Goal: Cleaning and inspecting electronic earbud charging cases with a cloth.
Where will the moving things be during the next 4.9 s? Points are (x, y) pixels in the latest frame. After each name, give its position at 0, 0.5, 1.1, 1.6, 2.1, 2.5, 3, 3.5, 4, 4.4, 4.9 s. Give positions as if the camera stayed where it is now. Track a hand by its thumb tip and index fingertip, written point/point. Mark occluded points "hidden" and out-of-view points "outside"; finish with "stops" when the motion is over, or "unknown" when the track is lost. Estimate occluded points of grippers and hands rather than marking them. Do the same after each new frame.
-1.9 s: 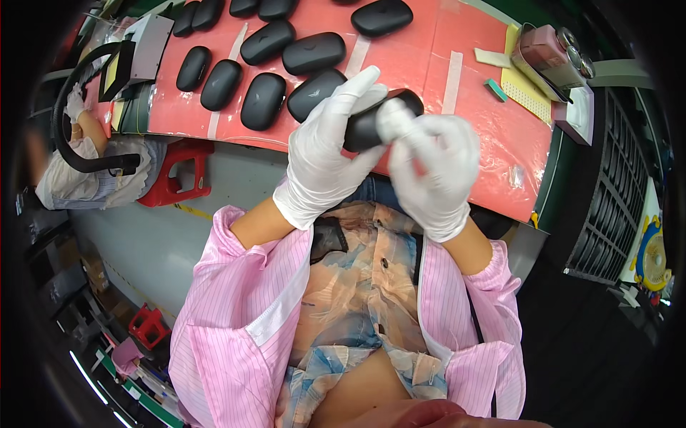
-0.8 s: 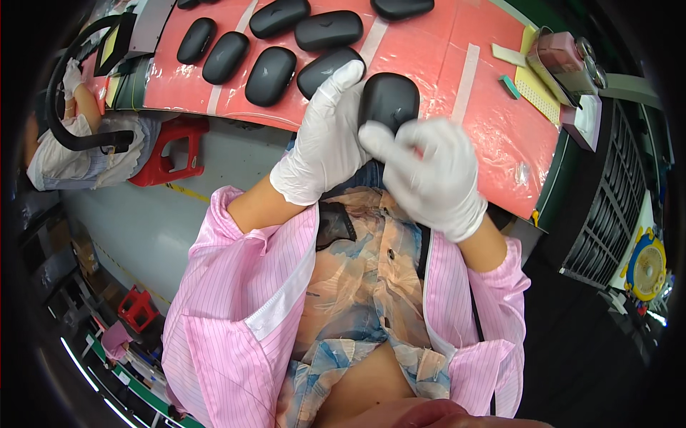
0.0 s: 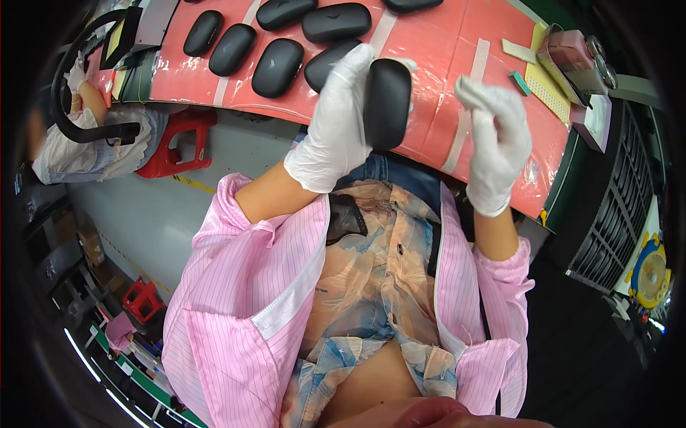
black earbud charging case: (387, 104) (381, 99) (387, 112) (390, 109) (389, 106) (385, 109) (388, 112) (389, 94) (470, 116) (547, 137) (555, 140)
black earbud charging case: (412, 2) (412, 2) (412, 2) (412, 2) (412, 2) (412, 2) (412, 2) (412, 2) (412, 2) outside (448, 106)
small white cleaning cloth: (467, 92) (418, 137) (606, 53) (465, 27) (421, 53) (410, 75) (402, 137) (399, 154) (434, 124) (458, 104) (458, 104)
left hand: (366, 45)/(410, 69) (350, 39)/(409, 79) (373, 63)/(412, 86) (360, 58)/(410, 81) (344, 49)/(412, 71) (350, 50)/(419, 69) (367, 57)/(429, 84) (353, 45)/(421, 49) (467, 99)/(465, 69) (413, 19)/outside (450, 139)/(452, 80)
right hand: (479, 109)/(464, 83) (439, 149)/(414, 138) (612, 59)/(608, 46) (480, 50)/(463, 25) (438, 80)/(415, 51) (430, 93)/(407, 70) (427, 147)/(398, 135) (405, 163)/(389, 155) (451, 138)/(486, 94) (549, 146)/(568, 138) (459, 147)/(469, 88)

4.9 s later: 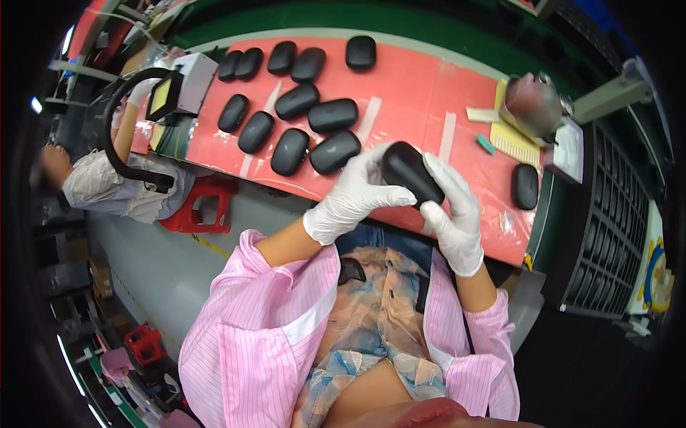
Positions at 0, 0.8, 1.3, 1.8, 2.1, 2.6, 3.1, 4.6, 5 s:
black earbud charging case: (413, 175) (428, 188) (442, 190) (389, 191) (291, 212) (191, 188) (208, 188) (339, 188) (339, 181)
small white cleaning cloth: (432, 173) (432, 173) (432, 173) (432, 173) (431, 167) (424, 170) (428, 176) (336, 179) (430, 146)
left hand: (413, 201)/(416, 154) (421, 221)/(424, 169) (435, 225)/(439, 174) (352, 153)/(406, 151) (220, 206)/(319, 166) (174, 182)/(180, 180) (185, 191)/(207, 181) (308, 130)/(348, 135) (287, 127)/(357, 136)
right hand: (422, 206)/(429, 158) (442, 206)/(447, 203) (451, 217)/(455, 210) (521, 234)/(525, 219) (431, 172)/(442, 157) (429, 180)/(418, 163) (433, 185)/(424, 170) (363, 190)/(333, 183) (436, 164)/(431, 149)

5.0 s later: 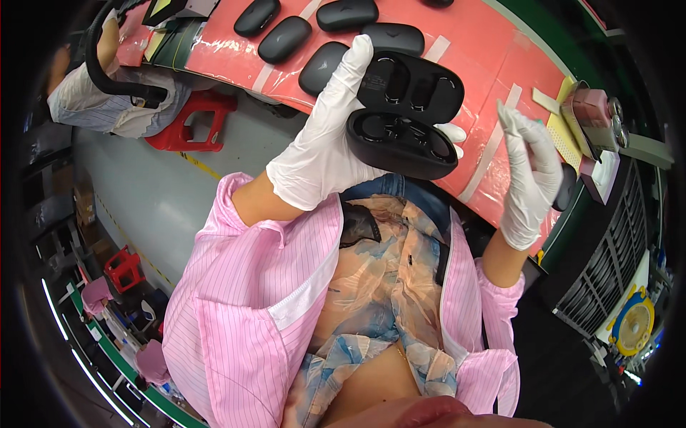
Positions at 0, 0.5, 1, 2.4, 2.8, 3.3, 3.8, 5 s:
black earbud charging case: (565, 187) (565, 187) (565, 187) (565, 187) (565, 187) (565, 187) (565, 187) (554, 173)
black earbud charging case: (404, 123) (423, 122) (433, 129) (432, 139) (430, 112) (419, 129) (436, 132) (532, 179)
small white cleaning cloth: (505, 116) (498, 108) (481, 114) (504, 117) (410, 166) (516, 107) (518, 122) (500, 155)
left hand: (353, 35)/(438, 75) (408, 85)/(427, 94) (424, 103)/(449, 108) (442, 137)/(453, 105) (394, 66)/(438, 78) (398, 61)/(459, 103) (423, 60)/(488, 111) (460, 140)/(468, 112)
right hand: (506, 137)/(505, 119) (493, 123)/(495, 104) (479, 131)/(478, 108) (492, 131)/(494, 103) (425, 178)/(409, 163) (519, 128)/(517, 103) (501, 151)/(510, 122) (531, 189)/(545, 181)

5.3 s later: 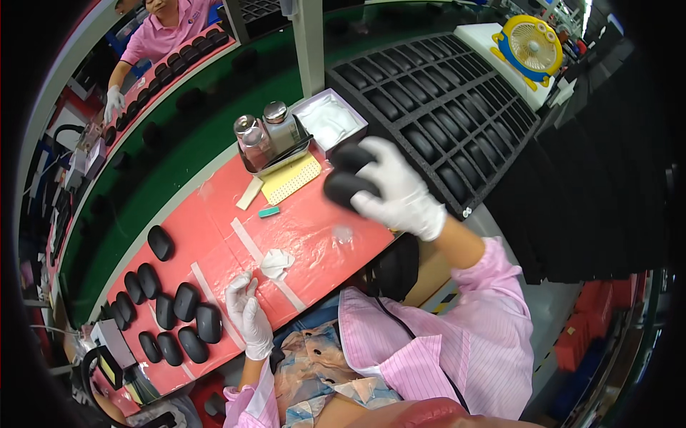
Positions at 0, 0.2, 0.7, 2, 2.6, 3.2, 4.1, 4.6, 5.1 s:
black earbud charging case: (354, 159) (454, 52) hidden hidden hidden hidden hidden hidden hidden
black earbud charging case: (349, 192) (438, 64) hidden hidden hidden hidden hidden hidden hidden
black earbud charging case: hidden hidden hidden hidden hidden (199, 189) (239, 310) (246, 307) (237, 351)
black earbud charging case: hidden hidden hidden hidden hidden (180, 170) (195, 227) stops
left hand: (253, 299)/(243, 278) (255, 301)/(248, 285) (272, 299)/(267, 286) (163, 132)/(155, 110) (226, 95)/(214, 83) (207, 206)/(193, 175) (252, 327)/(228, 299) (247, 326)/(240, 294) (187, 371)/(232, 313)
right hand: (363, 193)/(358, 171) (442, 74)/(451, 62) (456, 62)/(463, 57) (312, 158)/(301, 142) (303, 173)/(289, 161) (292, 165)/(274, 157) (254, 301)/(229, 276) (316, 236)/(310, 237) (300, 256)/(289, 246)

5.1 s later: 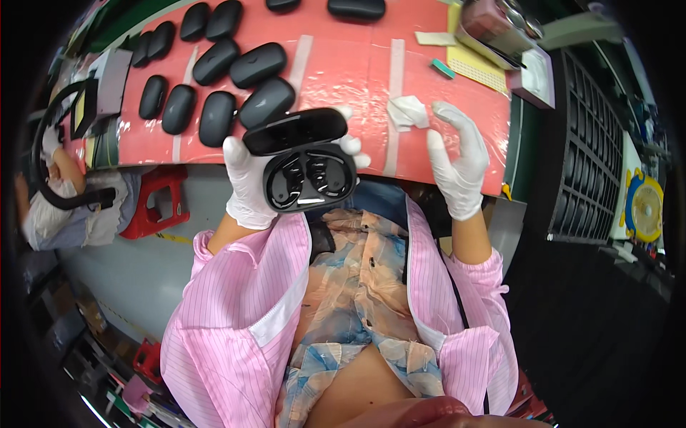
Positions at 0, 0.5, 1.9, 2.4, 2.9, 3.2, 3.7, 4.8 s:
black earbud charging case: (305, 166) (147, 183) (256, 140) (278, 141) (294, 140) (303, 149) (309, 151) (318, 144)
small white cleaning cloth: (407, 112) (416, 109) (314, 138) (324, 121) (358, 104) (299, 146) (306, 89) (345, 120)
left hand: (204, 149)/(335, 119) (130, 198)/(141, 179) (178, 134)/(276, 71) (210, 122)/(305, 74) (236, 101)/(326, 81) (256, 94)/(312, 95) (246, 97)/(319, 96) (297, 121)/(327, 122)
right hand: (440, 133)/(442, 115) (424, 119)/(410, 101) (350, 135)/(309, 131) (360, 126)/(326, 121) (376, 123)/(356, 106) (338, 139)/(304, 133) (342, 101)/(308, 93) (363, 138)/(339, 120)

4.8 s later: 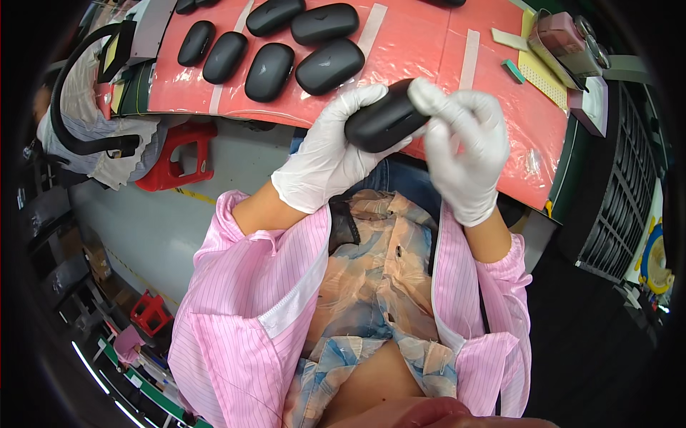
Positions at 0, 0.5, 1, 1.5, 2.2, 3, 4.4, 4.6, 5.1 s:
black earbud charging case: (387, 116) (396, 115) (402, 96) (410, 100) (387, 108) (381, 108) (546, 107) (553, 117) (575, 120)
black earbud charging case: (443, 1) (443, 1) (443, 1) (443, 1) (443, 1) (443, 1) (443, 1) outside (441, 84)
small white cleaning cloth: (424, 96) (431, 95) (387, 111) (401, 121) (389, 153) (397, 75) (461, 98) (461, 98) hidden
left hand: (368, 86)/(400, 94) (391, 95)/(411, 90) (395, 123)/(388, 51) (407, 122)/(395, 41) (354, 62)/(402, 71) (361, 50)/(408, 80) (457, 30)/outside (437, 6)/outside (426, 76)/(449, 67)
right hand: (436, 120)/(418, 94) (448, 119)/(425, 94) (411, 126)/(394, 98) (412, 136)/(397, 114) (427, 146)/(393, 133) (426, 103)/(400, 74) (537, 116)/(550, 99) (558, 123)/(570, 112) (450, 131)/(469, 78)

